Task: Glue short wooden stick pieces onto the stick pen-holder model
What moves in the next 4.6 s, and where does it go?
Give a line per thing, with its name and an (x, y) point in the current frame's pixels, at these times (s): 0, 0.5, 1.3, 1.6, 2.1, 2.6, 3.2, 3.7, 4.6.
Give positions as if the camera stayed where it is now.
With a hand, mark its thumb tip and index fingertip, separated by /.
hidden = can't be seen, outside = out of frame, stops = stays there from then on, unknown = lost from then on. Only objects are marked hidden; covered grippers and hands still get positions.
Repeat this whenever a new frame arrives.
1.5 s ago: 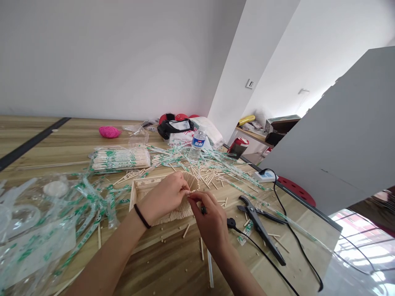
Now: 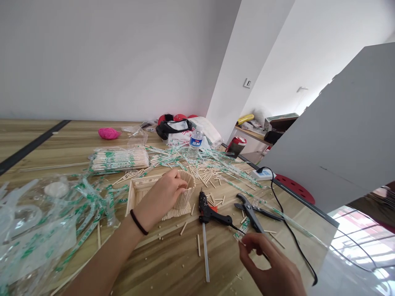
black hot glue gun: (209, 213) (209, 213) (209, 213) (209, 213) (209, 213) (209, 213) (218, 208) (234, 265) (233, 263)
small wooden stick-piece flower: hidden hidden (189, 252) (185, 247) (183, 244) (184, 248) (184, 253) stops
left hand: (186, 186)/(192, 189) (179, 242)/(199, 239) (191, 252)/(193, 245) (186, 248)/(188, 243) (185, 245)/(186, 240) (185, 248)/(187, 245) (185, 252)/(185, 248) stops
right hand: (243, 244)/(244, 244) (241, 248)/(238, 247) (197, 256)/(191, 257) (194, 256)/(187, 252) (189, 253)/(182, 246) (215, 227)/(209, 211) (223, 218)/(216, 208) (232, 281)/outside (230, 274)/(233, 295)

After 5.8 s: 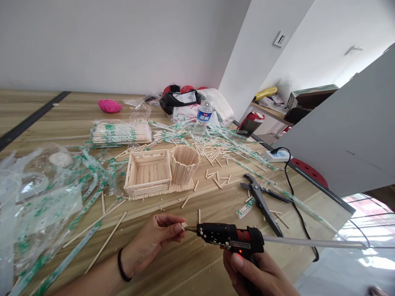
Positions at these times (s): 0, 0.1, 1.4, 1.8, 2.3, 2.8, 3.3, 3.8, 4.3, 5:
black hot glue gun: (233, 239) (235, 237) (233, 238) (233, 238) (232, 236) (234, 239) (236, 238) (229, 199) stops
small wooden stick-piece flower: (184, 225) (184, 226) (184, 225) (184, 226) (184, 226) (184, 225) (184, 225) (184, 225) (181, 218) (180, 216)
left hand: (185, 225)/(184, 222) (184, 225)/(184, 222) (184, 227)/(184, 223) (184, 225)/(184, 221) (185, 227)/(184, 222) (184, 225)/(185, 222) (185, 225)/(185, 222) (184, 226)/(183, 221) (182, 220)/(182, 214) (179, 217)/(179, 209)
right hand: (229, 250)/(233, 268) (231, 249)/(234, 268) (228, 251)/(230, 265) (228, 249)/(234, 271) (229, 248)/(234, 269) (229, 251)/(234, 271) (233, 250)/(236, 274) (231, 206)/(231, 199) (207, 223)/(203, 225) (187, 217)/(184, 220)

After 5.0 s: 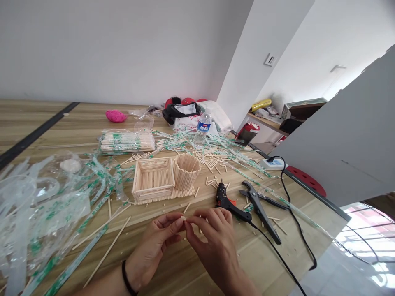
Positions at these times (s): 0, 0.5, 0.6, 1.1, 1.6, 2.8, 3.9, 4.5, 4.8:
small wooden stick-piece flower: (183, 219) (176, 183) (178, 180) (180, 177) (181, 175) (183, 180) hidden hidden hidden
small wooden stick-piece flower: hidden (172, 223) (172, 223) (172, 223) (172, 223) (172, 223) (172, 223) (193, 209) (204, 201)
left hand: (183, 220)/(182, 213) (174, 186)/(172, 176) (173, 177)/(181, 159) (178, 175)/(191, 170) (179, 175)/(188, 174) (182, 180)/(187, 173) (183, 180)/(184, 172) (185, 165)/(191, 159) (201, 187)/(211, 183)
right hand: (189, 220)/(187, 222) (181, 181)/(180, 185) (181, 180)/(180, 185) (182, 177)/(180, 180) (181, 176)/(181, 179) (186, 180)/(183, 183) (180, 203)/(178, 204) (181, 218)/(177, 219) (205, 201)/(204, 199)

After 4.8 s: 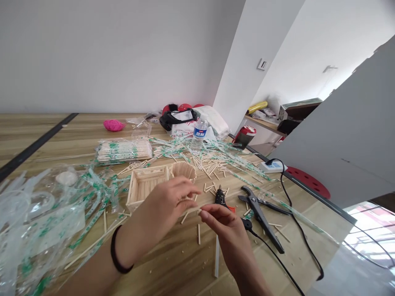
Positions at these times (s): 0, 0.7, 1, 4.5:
black hot glue gun: (222, 202) (222, 202) (224, 211) (227, 222)
small wooden stick-piece flower: (199, 212) (217, 215) (208, 209) (178, 194)
left hand: (195, 198)/(204, 194) (218, 218)/(222, 215) (210, 215)/(208, 209) (181, 198)/(180, 197)
right hand: (201, 212)/(200, 210) (222, 212)/(215, 216) (239, 224)/(229, 204) (225, 228)/(225, 219)

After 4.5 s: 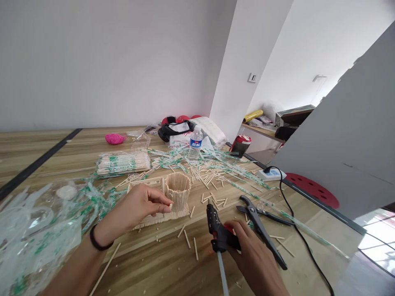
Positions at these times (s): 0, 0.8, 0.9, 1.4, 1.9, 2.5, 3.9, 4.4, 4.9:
black hot glue gun: (220, 234) (225, 240) stops
small wooden stick-piece flower: (170, 206) (179, 215) (178, 214) (178, 210) (178, 203) (178, 203) (182, 200) hidden hidden
right hand: (222, 241)/(222, 231) (181, 216)/(182, 217) (180, 215)/(180, 217) (180, 208)/(179, 211) (180, 204)/(179, 204) (180, 203)/(178, 203) (185, 200)/(184, 202) (197, 197)/(192, 191) (192, 204)/(188, 189)

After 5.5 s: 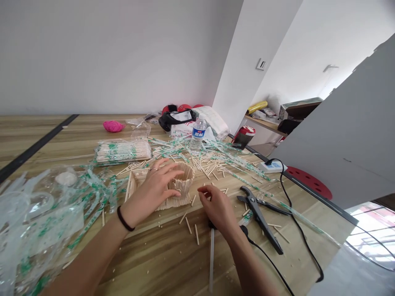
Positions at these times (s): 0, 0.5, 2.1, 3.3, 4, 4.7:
small wooden stick-piece flower: hidden hidden hidden (186, 211) (171, 247) (170, 252)
left hand: (180, 191)/(185, 175) (138, 185)/(153, 176) (104, 196)/(120, 189) (174, 222)/(181, 220) (171, 251)/(175, 254) (170, 252)/(171, 254)
right hand: (202, 193)/(197, 192) (171, 221)/(168, 227) unknown

